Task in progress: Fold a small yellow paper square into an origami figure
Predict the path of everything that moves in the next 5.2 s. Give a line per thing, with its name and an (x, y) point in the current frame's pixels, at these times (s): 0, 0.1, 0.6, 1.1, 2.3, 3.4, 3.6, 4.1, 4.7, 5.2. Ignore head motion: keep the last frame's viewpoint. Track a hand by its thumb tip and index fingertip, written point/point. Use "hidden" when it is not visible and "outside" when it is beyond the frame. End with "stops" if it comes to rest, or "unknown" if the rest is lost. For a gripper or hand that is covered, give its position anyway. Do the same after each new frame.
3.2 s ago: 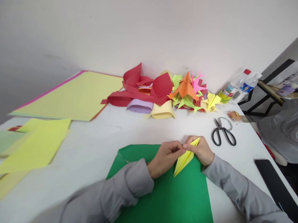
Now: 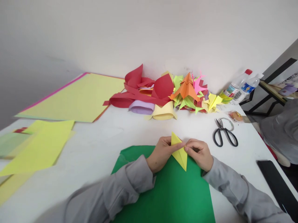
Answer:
folded yellow origami paper: (179, 152) (180, 152) (180, 155) (181, 157) (180, 158) (181, 160) (181, 160) (182, 155) (184, 141) (183, 143)
left hand: (186, 144)/(182, 148) (186, 144)/(182, 149) (185, 141)/(182, 145) (184, 140)/(180, 146) (176, 130)/(180, 139) (182, 137)/(182, 142) (182, 137)/(182, 143) (183, 141)/(181, 141) (183, 143)/(185, 144) (181, 144)/(183, 149)
right hand: (184, 147)/(184, 154) (184, 147)/(184, 155) (184, 149)/(186, 157) (184, 148)/(189, 157) (183, 149)/(188, 158) (183, 147)/(184, 153) (183, 147)/(185, 154) (183, 148)/(185, 153) (190, 144)/(185, 143) (187, 147)/(184, 150)

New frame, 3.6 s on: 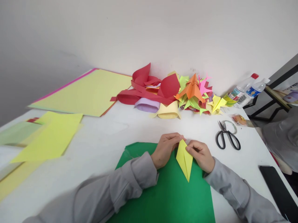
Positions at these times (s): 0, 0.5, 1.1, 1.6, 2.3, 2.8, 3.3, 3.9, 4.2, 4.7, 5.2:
folded yellow origami paper: (184, 159) (185, 154) (188, 141) (186, 143) (187, 142) (187, 142) (186, 144) (186, 144) (185, 145) (186, 144) (187, 143)
left hand: (187, 137)/(186, 142) (187, 140)/(185, 140) (186, 143)/(189, 144) (184, 144)/(186, 148) (184, 142)/(184, 147) (183, 142)/(184, 147) (183, 143)/(184, 149) (184, 143)/(184, 148) (183, 144)/(184, 150) (183, 143)/(184, 149) (182, 142)/(184, 146)
right hand: (186, 147)/(188, 154) (186, 147)/(188, 153) (193, 145)/(188, 143) (190, 147)/(187, 150) (191, 147)/(188, 147) (193, 147)/(187, 147) (191, 148)/(186, 147) (191, 147)/(187, 146) (190, 149)/(184, 148) (191, 148)/(186, 147) (194, 146)/(189, 145)

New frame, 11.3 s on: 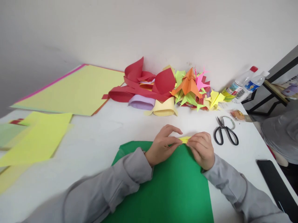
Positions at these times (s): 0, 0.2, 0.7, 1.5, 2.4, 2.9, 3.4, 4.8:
folded yellow origami paper: (184, 139) (183, 140) (184, 140) (186, 138) (187, 137) (189, 145) (185, 157) (182, 161)
left hand: (181, 141)/(182, 144) (180, 141)/(182, 146) (179, 139)/(180, 144) (179, 138)/(182, 138) (179, 137)/(181, 137) (187, 147)/(186, 144) (188, 147)/(178, 153) (188, 148)/(178, 154)
right hand: (190, 144)/(186, 145) (187, 145)/(184, 145) (188, 144)/(186, 143) (193, 143)/(187, 142) (194, 141)/(191, 140) (194, 139)/(195, 142) (186, 142)/(190, 148) (191, 137)/(191, 151)

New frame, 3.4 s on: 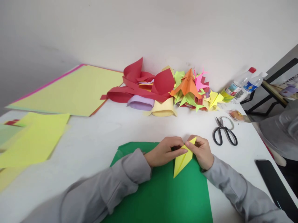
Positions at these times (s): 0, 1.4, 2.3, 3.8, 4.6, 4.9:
folded yellow origami paper: (184, 158) (182, 162) (178, 163) (176, 164) (180, 163) (180, 154)
left hand: (188, 148)/(177, 154) (188, 149)/(177, 155) (186, 149)/(179, 154) (186, 147)/(176, 152) (188, 147)/(173, 151) (186, 141)/(177, 147)
right hand: (186, 143)/(189, 148) (190, 137)/(190, 152) (188, 138)/(194, 150) (185, 142)/(189, 149) (191, 135)/(193, 147) (188, 140)/(189, 151)

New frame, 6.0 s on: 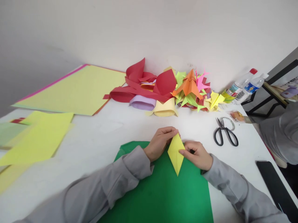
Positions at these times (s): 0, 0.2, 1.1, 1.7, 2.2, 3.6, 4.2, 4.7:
folded yellow origami paper: (176, 153) (178, 151) (186, 144) (186, 143) (183, 147) (179, 142) (175, 136) (175, 134)
left hand: (181, 132)/(178, 139) (185, 137)/(180, 141) (188, 143)/(184, 149) (187, 140)/(178, 148) (188, 145)/(187, 145) (184, 137)/(183, 141) (180, 132)/(178, 139) (180, 130)/(177, 135)
right hand: (180, 151)/(189, 157) (181, 149)/(191, 156) (188, 142)/(190, 152) (189, 139)/(194, 151) (187, 142)/(192, 153) (185, 144)/(192, 153) (183, 146)/(189, 155) (188, 141)/(185, 152)

